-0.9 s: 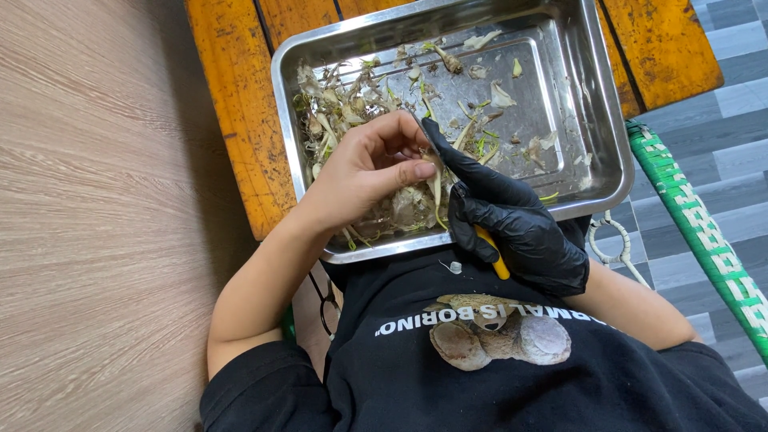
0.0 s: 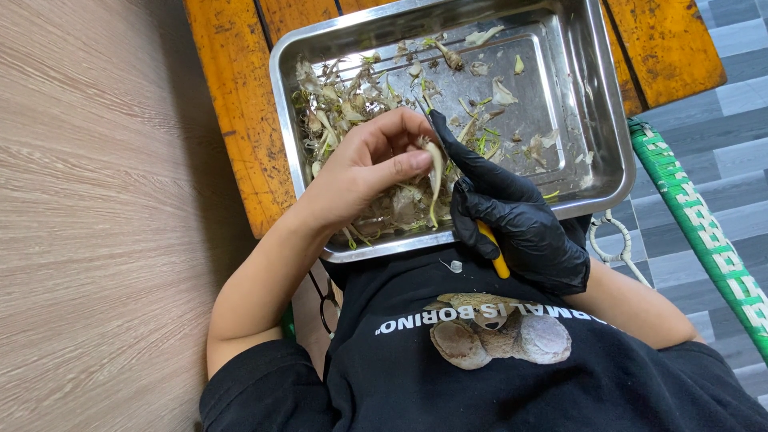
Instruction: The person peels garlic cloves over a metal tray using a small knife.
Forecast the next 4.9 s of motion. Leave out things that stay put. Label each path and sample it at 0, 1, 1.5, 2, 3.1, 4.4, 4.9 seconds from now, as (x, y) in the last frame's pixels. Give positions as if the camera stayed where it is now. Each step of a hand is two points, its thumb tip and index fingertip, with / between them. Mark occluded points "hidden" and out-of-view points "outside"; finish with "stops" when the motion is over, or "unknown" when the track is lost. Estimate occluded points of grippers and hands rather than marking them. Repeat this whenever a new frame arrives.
garlic clove with long stem: (436, 166) (431, 138) (424, 140) (423, 145) (404, 123) (434, 169) (435, 179)
left hand: (434, 160)/(439, 141) (420, 140)/(422, 117) (427, 151)/(428, 102) (425, 157)/(429, 121) (412, 126)/(404, 113) (435, 161)/(433, 152) (436, 169)/(441, 153)
right hand: (454, 206)/(441, 152) (463, 205)/(449, 147) (456, 203)/(443, 152) (458, 192)/(443, 146) (464, 204)/(440, 125) (457, 209)/(442, 144) (454, 215)/(439, 140)

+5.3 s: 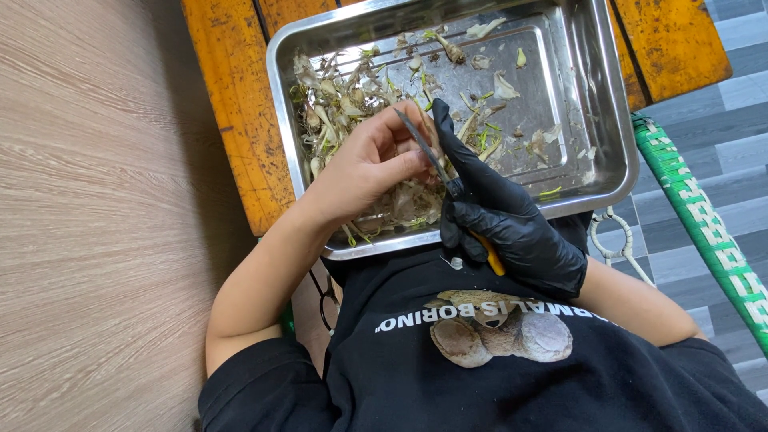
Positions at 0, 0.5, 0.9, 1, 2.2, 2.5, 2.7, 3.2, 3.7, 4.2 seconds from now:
small knife with yellow handle: (455, 190) (459, 186) (459, 185) (459, 184) (459, 183) (469, 178) (465, 178) (461, 181) (467, 177) (470, 177)
garlic clove with long stem: (434, 172) (437, 171) (437, 171) (436, 168) (420, 144) (415, 118) (418, 118) (428, 124) (429, 129) (423, 119)
left hand: (431, 155)/(429, 144) (436, 165)/(439, 148) (441, 165)/(441, 144) (439, 162)/(438, 143) (412, 148)/(423, 139) (418, 123)/(419, 113) (417, 121)/(414, 108) (431, 138)/(429, 140) (429, 136)/(429, 121) (412, 121)/(411, 109)
right hand: (451, 203)/(442, 123) (465, 208)/(448, 141) (461, 200)/(446, 148) (459, 198)/(444, 148) (461, 202)/(445, 138) (465, 188)/(453, 115) (462, 191)/(445, 115) (460, 195)/(450, 130) (467, 183)/(456, 141) (471, 190)/(462, 131)

